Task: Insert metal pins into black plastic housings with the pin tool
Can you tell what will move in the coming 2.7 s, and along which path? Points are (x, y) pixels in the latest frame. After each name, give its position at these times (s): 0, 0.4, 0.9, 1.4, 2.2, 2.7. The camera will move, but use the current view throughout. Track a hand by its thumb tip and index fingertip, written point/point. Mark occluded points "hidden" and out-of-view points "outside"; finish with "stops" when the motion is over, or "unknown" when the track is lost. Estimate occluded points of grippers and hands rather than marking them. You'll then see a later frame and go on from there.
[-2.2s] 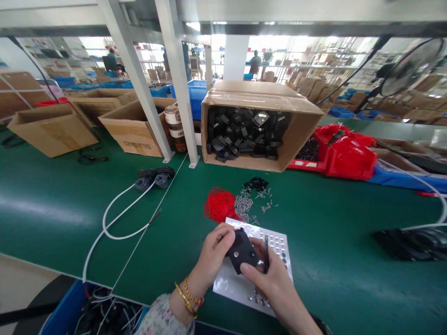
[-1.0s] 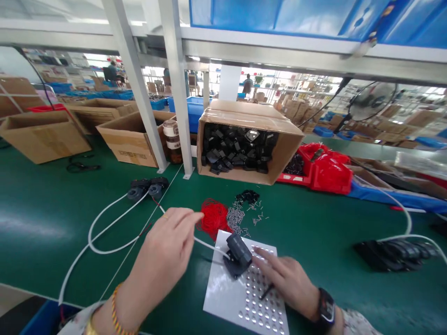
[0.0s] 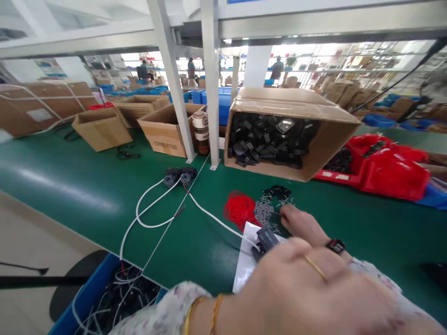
black plastic housing with white cable: (265, 244) (270, 251) (276, 261) (266, 250) stops
dark metal tweezers: (318, 257) (327, 240) (326, 259) (307, 251) (308, 263) (303, 266)
right hand: (287, 216)/(283, 220) (309, 246)/(306, 250) (303, 261)/(300, 271) (290, 252)/(286, 251) (291, 259)/(288, 255) (290, 263)/(287, 259)

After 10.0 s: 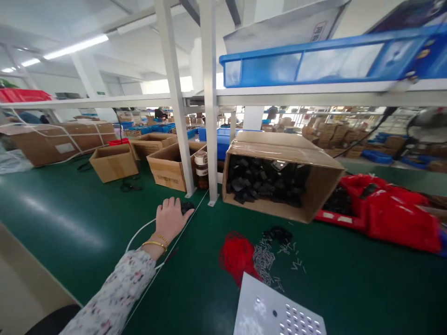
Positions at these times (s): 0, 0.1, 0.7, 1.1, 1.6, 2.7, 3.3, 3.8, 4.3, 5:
black plastic housing with white cable: (186, 208) (188, 206) (201, 218) (223, 315) outside outside (246, 321) (243, 313) outside outside
dark metal tweezers: hidden hidden hidden (272, 321) outside outside (309, 236) (310, 230) outside (277, 314)
left hand: (190, 209)/(180, 205) (196, 206)/(183, 202) (209, 223)/(200, 211) outside/(218, 281) outside/(251, 311) outside/(246, 306) outside/(237, 302) outside/(230, 284) outside/(257, 312) outside/(252, 311)

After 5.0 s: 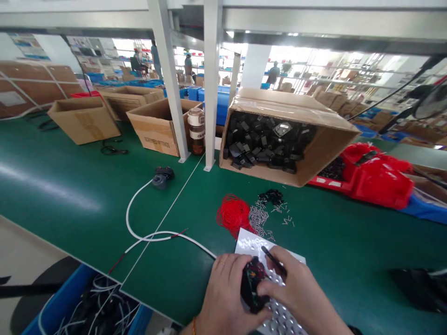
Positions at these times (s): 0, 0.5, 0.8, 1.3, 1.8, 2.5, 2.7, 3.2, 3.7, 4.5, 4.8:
black plastic housing with white cable: (254, 284) (246, 276) (246, 275) (244, 275) (247, 274) (260, 267) (257, 267) stops
dark metal tweezers: (274, 262) (234, 187) (243, 181) (327, 191) (366, 256) (376, 292) (275, 301) (277, 258) (267, 237) (251, 231) (277, 245)
thin red rubber ring: hidden hidden hidden (290, 195) (331, 257) (324, 272) outside (258, 270) (258, 266) stops
left hand: (267, 309)/(254, 261) (257, 303)/(240, 253) (253, 302)/(239, 251) (242, 291)/(235, 251) (250, 291)/(240, 251) (264, 295)/(260, 249) (270, 292)/(262, 253) (268, 306)/(258, 251) (267, 303)/(248, 241) (263, 298)/(249, 242) (260, 298)/(254, 255)
right hand: (264, 276)/(270, 275) (231, 192)/(236, 196) (236, 187)/(239, 191) (302, 192)/(307, 200) (352, 257)/(356, 259) (333, 279)/(340, 290) (273, 300)/(274, 311) (269, 257)/(271, 266) (261, 244)/(267, 248) (247, 243)/(259, 245) (261, 249)/(264, 260)

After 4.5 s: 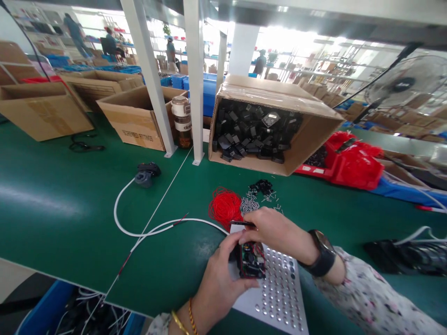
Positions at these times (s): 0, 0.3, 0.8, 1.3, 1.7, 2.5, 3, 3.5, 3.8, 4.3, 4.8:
black plastic housing with white cable: (251, 260) (250, 261) (251, 261) (245, 258) (245, 257) (250, 287) (269, 302) (269, 301) (268, 298) (249, 257) (250, 258)
dark metal tweezers: (243, 223) (269, 235) (271, 255) (269, 260) (269, 262) (340, 293) (310, 271) (307, 271) (307, 271) (320, 274) (298, 269)
thin red rubber ring: (252, 260) (253, 257) (250, 261) (246, 271) hidden hidden hidden hidden hidden hidden hidden
left hand: (256, 287)/(241, 235) (254, 287)/(247, 247) (243, 240)/(243, 245) (233, 262)/(237, 232) (236, 273)/(234, 229) (269, 327)/(252, 265) outside/(273, 294) outside/(275, 286) outside/(271, 294) (260, 283)/(243, 237) (260, 283)/(245, 238)
right hand: (240, 235)/(251, 237) (253, 240)/(257, 251) (261, 254)/(254, 261) (259, 265)/(244, 252) (255, 271)/(244, 252) (340, 267)/(306, 285) (288, 255)/(284, 258) (287, 257)/(283, 262) (287, 258)/(285, 260) (307, 266)/(299, 264) (290, 263)/(285, 265)

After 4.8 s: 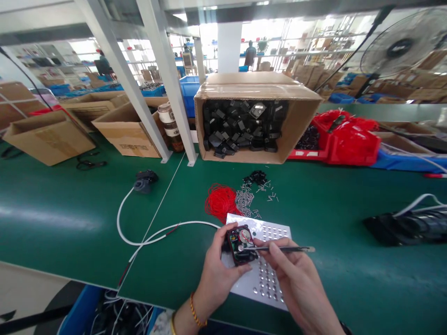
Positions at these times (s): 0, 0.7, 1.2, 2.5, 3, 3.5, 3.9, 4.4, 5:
black plastic housing with white cable: (241, 245) (241, 245) (241, 245) hidden hidden (247, 251) (266, 262) (264, 259) (257, 256)
black plastic cover: hidden hidden hidden (255, 137) (281, 163) (333, 230) (288, 245) (276, 249) (261, 254)
right hand: (272, 244)/(270, 247) (269, 241)/(269, 245) (269, 240)/(269, 245) (252, 138)/(254, 139) (277, 169)/(285, 153) (331, 241)/(328, 218) (291, 230)/(274, 229) (279, 244)/(264, 229) (262, 253)/(257, 229)

